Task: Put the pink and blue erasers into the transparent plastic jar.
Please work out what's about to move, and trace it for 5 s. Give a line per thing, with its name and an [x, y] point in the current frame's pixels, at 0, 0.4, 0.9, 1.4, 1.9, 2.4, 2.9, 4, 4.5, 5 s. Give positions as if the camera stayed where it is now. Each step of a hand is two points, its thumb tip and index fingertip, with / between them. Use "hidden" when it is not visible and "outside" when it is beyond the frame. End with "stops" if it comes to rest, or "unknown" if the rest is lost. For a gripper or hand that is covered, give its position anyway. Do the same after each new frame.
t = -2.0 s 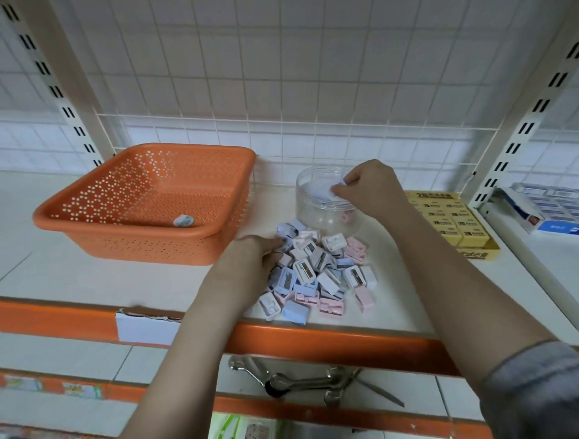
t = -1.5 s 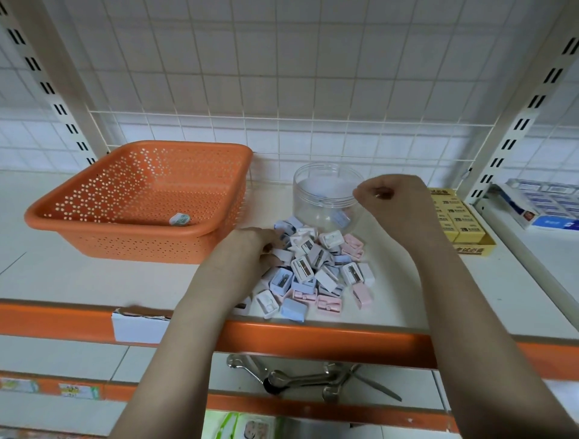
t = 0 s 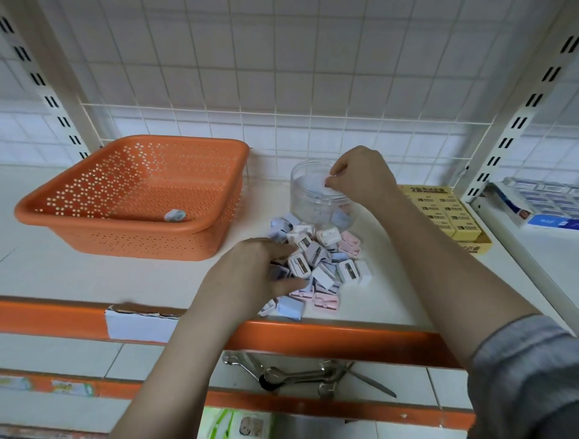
white pencil sharpener: [299, 265] [296, 232] [318, 173] hidden hidden hidden hidden hidden hidden hidden
white pencil sharpener: [364, 272] [364, 272] [361, 269] [378, 198] [334, 175] hidden hidden hidden hidden hidden
white pencil sharpener: hidden hidden [293, 252] [293, 252] [287, 247] [292, 227] hidden hidden hidden hidden
blue pencil sharpener: [278, 278] [278, 278] [278, 278] [278, 278] [278, 278] [278, 278] [278, 278] [278, 277] [285, 242] [318, 176]
left hand: [309, 281]/[303, 246] [302, 242]/[301, 224] [319, 178]/[311, 168] [305, 194]/[307, 180] [300, 245]/[295, 234] [304, 228]/[294, 210] [330, 174]/[323, 160] [275, 279]/[297, 248] [289, 251]/[298, 221] [326, 182]/[326, 174]
right hand: [330, 180]/[332, 177] [352, 178]/[351, 178] [349, 281]/[349, 256] [366, 205]/[376, 193] [326, 185]/[339, 176] [353, 207]/[354, 200] [340, 271]/[345, 257] [333, 182]/[341, 180] [320, 268]/[327, 252] [323, 283]/[327, 269]

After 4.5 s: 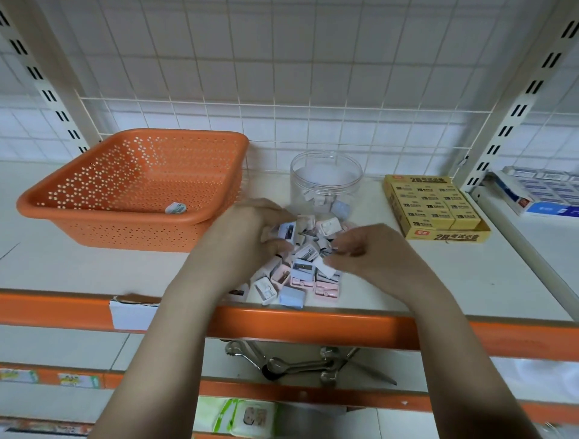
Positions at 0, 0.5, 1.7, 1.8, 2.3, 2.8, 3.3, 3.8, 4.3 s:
blue pencil sharpener: [287, 232] [319, 166] [298, 198] stops
blue pencil sharpener: [303, 270] [303, 270] [303, 270] [305, 270] [305, 247] [326, 174] hidden hidden hidden
pink pencil sharpener: [351, 229] [351, 229] [351, 229] [351, 229] [348, 226] [371, 230] [357, 178] [324, 181] [324, 181]
white pencil sharpener: hidden hidden hidden hidden hidden hidden [264, 258] [262, 252] [260, 245]
left hand: [291, 241]/[299, 211] [327, 173]/[326, 164] [303, 255]/[299, 240] [310, 263]/[302, 248] [307, 253]/[303, 234] [326, 175]/[319, 164] [309, 180]/[311, 176] [272, 237]/[273, 224] [266, 240]/[264, 239]
right hand: [321, 258]/[328, 242] [324, 272]/[328, 258] [330, 166]/[338, 167] [337, 161]/[345, 166] [339, 230]/[347, 219] [367, 230]/[370, 226] [353, 172]/[358, 171] [332, 159]/[335, 157] [336, 209]/[334, 202]

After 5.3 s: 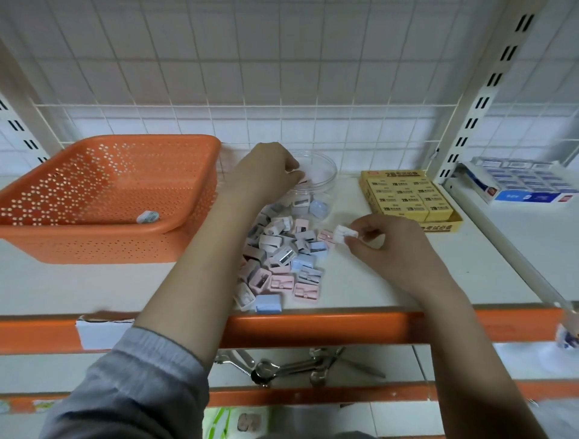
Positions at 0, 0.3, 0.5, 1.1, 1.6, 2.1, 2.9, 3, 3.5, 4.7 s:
white pencil sharpener: [345, 234] [359, 192] [334, 161] hidden hidden hidden hidden hidden hidden hidden
lavender pencil sharpener: [248, 270] [248, 270] [248, 267] [247, 260] [246, 254] [295, 170] hidden hidden hidden hidden
lavender pencil sharpener: [285, 255] [285, 255] [285, 255] [285, 255] [282, 255] [325, 262] [330, 198] [319, 168] [304, 177] hidden
pale pink pencil sharpener: hidden hidden hidden hidden hidden hidden hidden hidden [236, 266] [279, 180]
left hand: [300, 169]/[295, 170] [282, 206]/[285, 200] [264, 243]/[270, 232] [250, 263]/[243, 242] [249, 252]/[246, 245] [293, 164]/[285, 159] [269, 226]/[276, 227] [264, 254]/[272, 251] [239, 277]/[246, 269] [291, 180]/[285, 160]
right hand: [346, 236]/[345, 231] [343, 187]/[349, 178] [319, 155]/[329, 151] [295, 170]/[297, 170] [284, 255]/[278, 240] [327, 264]/[330, 256] [334, 196]/[337, 186] [324, 162]/[329, 154] [304, 167]/[304, 166] [321, 245]/[325, 241]

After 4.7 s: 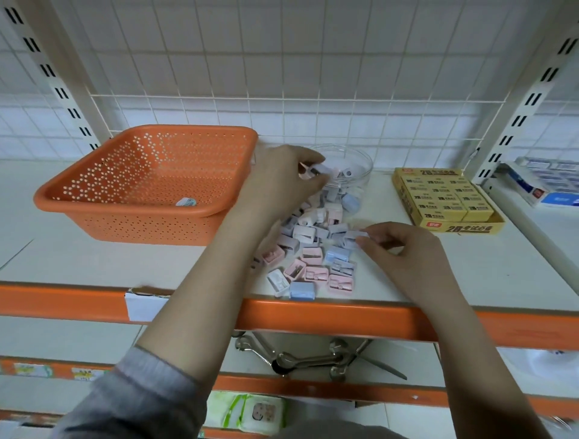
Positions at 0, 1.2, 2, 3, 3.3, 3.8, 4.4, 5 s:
pale blue pencil sharpener: hidden [249, 256] [330, 148] hidden hidden hidden hidden hidden
pink pencil sharpener: [361, 231] [361, 231] [362, 231] [348, 151] [335, 154] [336, 173] stops
white pencil sharpener: hidden hidden [305, 233] [305, 233] [305, 233] [312, 213] [310, 170] hidden
blue pencil sharpener: [337, 256] [337, 256] [337, 256] [337, 256] [337, 256] [337, 256] [337, 252] [359, 220]
left hand: [331, 171]/[325, 151] [263, 253]/[248, 243] [339, 147]/[324, 158] [315, 228]/[315, 225] [300, 234]/[299, 223] [325, 211]/[304, 208] [319, 170]/[313, 156] [314, 153]/[311, 145]
right hand: [357, 237]/[361, 233] [326, 155]/[330, 162] [366, 236]/[364, 221] [344, 147]/[346, 143] [335, 148]/[338, 143] [348, 223]/[348, 215] [336, 251]/[338, 244] [361, 220]/[361, 213]

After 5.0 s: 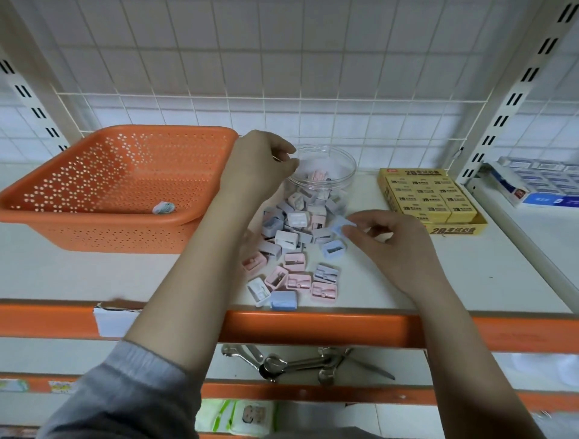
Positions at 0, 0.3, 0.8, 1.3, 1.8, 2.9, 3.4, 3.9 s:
blue pencil sharpener: [340, 225] [334, 168] hidden hidden hidden hidden hidden hidden
pink pencil sharpener: [254, 262] [254, 262] [254, 261] [255, 258] [273, 214] [293, 191] stops
blue pencil sharpener: [334, 248] [334, 248] [334, 248] [330, 249] [334, 250] [337, 147] hidden hidden
white pencil sharpener: [259, 290] [259, 290] [259, 290] [259, 290] [259, 290] [259, 290] [259, 290] [254, 274]
left hand: [294, 156]/[292, 147] [284, 196]/[285, 188] [255, 256]/[258, 238] [268, 262]/[257, 249] [279, 213]/[273, 219] [286, 211]/[291, 206] [277, 285]/[278, 268] [266, 285]/[274, 267]
right hand: [343, 226]/[343, 218] [338, 160]/[338, 165] [334, 164]/[330, 169] [336, 240]/[334, 231] [335, 253]/[331, 240] [331, 143]/[344, 147] [327, 184]/[326, 183] [323, 278]/[315, 255]

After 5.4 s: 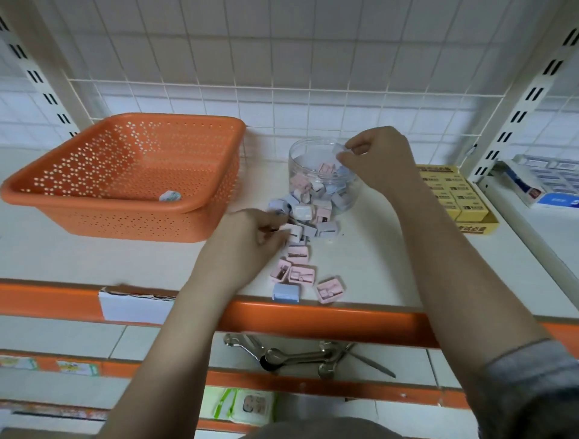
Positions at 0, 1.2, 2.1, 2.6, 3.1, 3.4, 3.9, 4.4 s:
white pencil sharpener: [291, 232] [303, 184] hidden hidden hidden hidden hidden hidden
pink double-hole pencil sharpener: [329, 290] [329, 289] [356, 163] hidden hidden hidden hidden hidden
pale lavender pencil sharpener: hidden hidden hidden hidden [256, 207] [280, 161] hidden hidden
lavender pencil sharpener: [327, 229] [327, 229] [327, 229] [327, 229] [327, 229] [325, 227] [341, 231] [350, 178]
left hand: [288, 231]/[289, 218] [308, 182]/[307, 166] [282, 183]/[284, 188] [247, 227]/[240, 220] [256, 210]/[257, 205] [279, 167]/[275, 145] [307, 141]/[308, 138] [280, 182]/[285, 171]
right hand: [339, 149]/[343, 148] [329, 298]/[314, 271] [354, 161]/[356, 157] [313, 149]/[318, 147] [336, 164]/[333, 163] [328, 226]/[329, 216] [341, 231]/[349, 222] [349, 177]/[352, 172]

